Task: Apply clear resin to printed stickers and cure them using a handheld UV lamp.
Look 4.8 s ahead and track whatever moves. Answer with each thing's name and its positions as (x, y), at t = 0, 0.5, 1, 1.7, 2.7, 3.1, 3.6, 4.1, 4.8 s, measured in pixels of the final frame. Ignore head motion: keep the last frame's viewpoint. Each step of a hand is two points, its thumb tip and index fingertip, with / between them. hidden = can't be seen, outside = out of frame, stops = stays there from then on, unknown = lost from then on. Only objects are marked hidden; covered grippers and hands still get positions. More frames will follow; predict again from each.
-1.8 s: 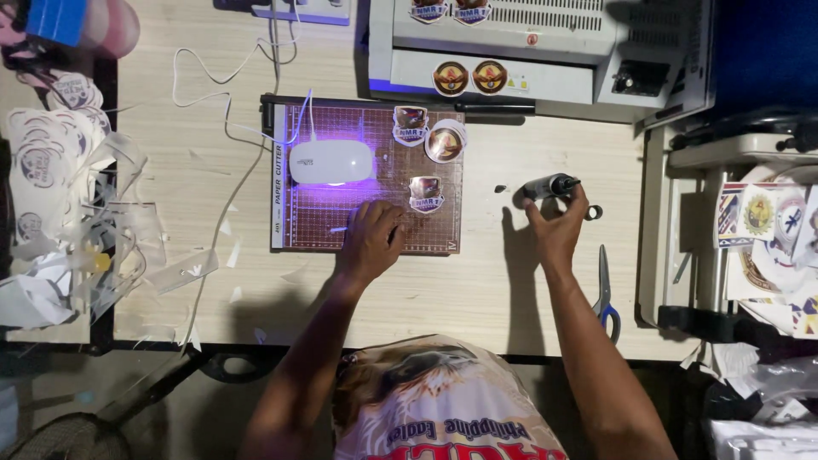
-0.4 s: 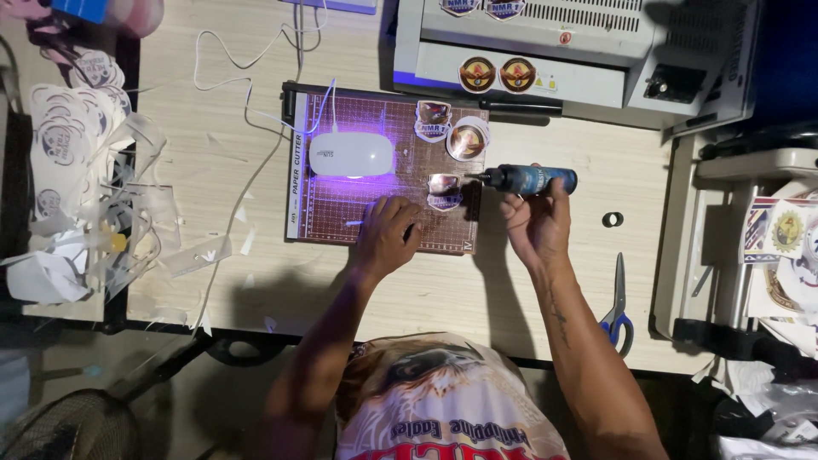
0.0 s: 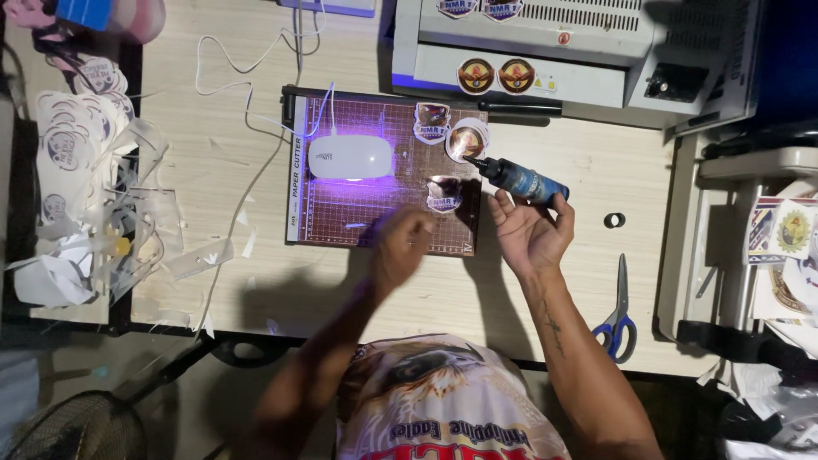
dark blue resin bottle: (524, 183) (526, 180) (530, 173) (477, 149) (469, 150) stops
left hand: (429, 222)/(431, 227) (413, 236)/(413, 235) (413, 229)/(413, 222) (417, 229)/(419, 205) stops
right hand: (561, 194)/(523, 178) (559, 185)/(523, 172) (540, 171)/(526, 162) (468, 150)/(476, 147) (456, 153)/(463, 143) (454, 154)/(460, 138) (452, 155)/(457, 139) stops

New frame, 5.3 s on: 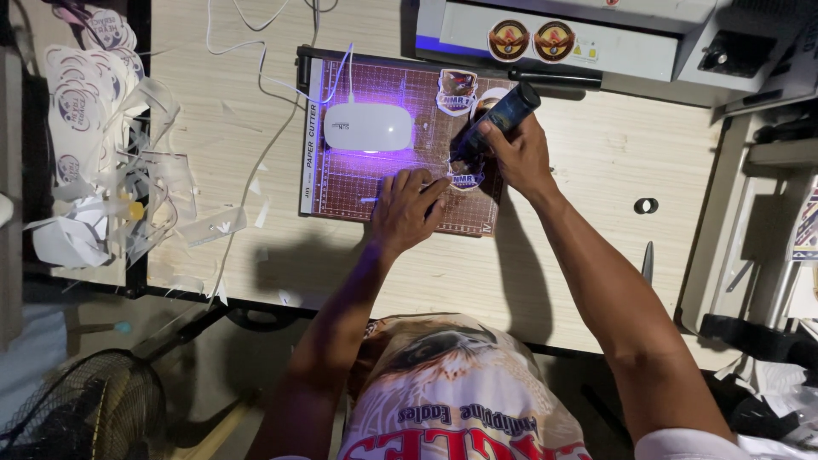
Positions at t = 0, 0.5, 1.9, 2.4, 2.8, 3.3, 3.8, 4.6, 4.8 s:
dark blue resin bottle: (498, 119) (499, 119) (500, 116) (506, 115) (510, 116) (509, 116) (516, 116) stops
right hand: (481, 124)/(486, 109) (482, 126)/(487, 109) (484, 119)/(492, 110) (490, 119)/(499, 112) (494, 119)/(506, 114) (493, 120)/(505, 114) (502, 121)/(514, 114) stops

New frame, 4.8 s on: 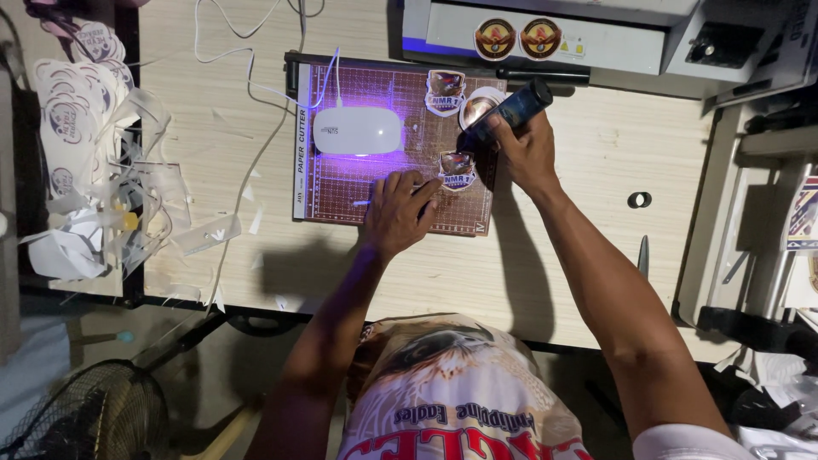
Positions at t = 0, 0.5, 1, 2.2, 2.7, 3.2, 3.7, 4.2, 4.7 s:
dark blue resin bottle: (506, 114) (518, 116) (523, 118) (531, 117) (523, 125) (521, 129) (526, 128) (524, 131) (520, 138)
right hand: (492, 118)/(504, 113) (505, 118)/(517, 117) (509, 119)/(522, 119) (520, 116)/(530, 117) (509, 127)/(522, 128) (507, 131)/(520, 132) (512, 130)/(524, 131) (511, 134)/(522, 134) (506, 143)/(517, 143)

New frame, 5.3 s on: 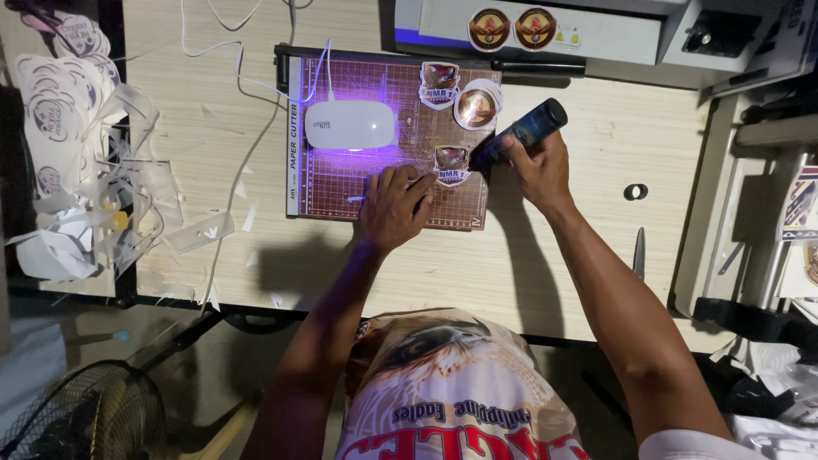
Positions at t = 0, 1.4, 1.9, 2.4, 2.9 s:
dark blue resin bottle: (520, 133) (518, 140) (512, 142) (512, 142) (504, 145)
right hand: (506, 137)/(517, 136) (500, 144)/(514, 143) (494, 150)/(506, 149) (495, 150)/(506, 150) (486, 154)/(499, 153)

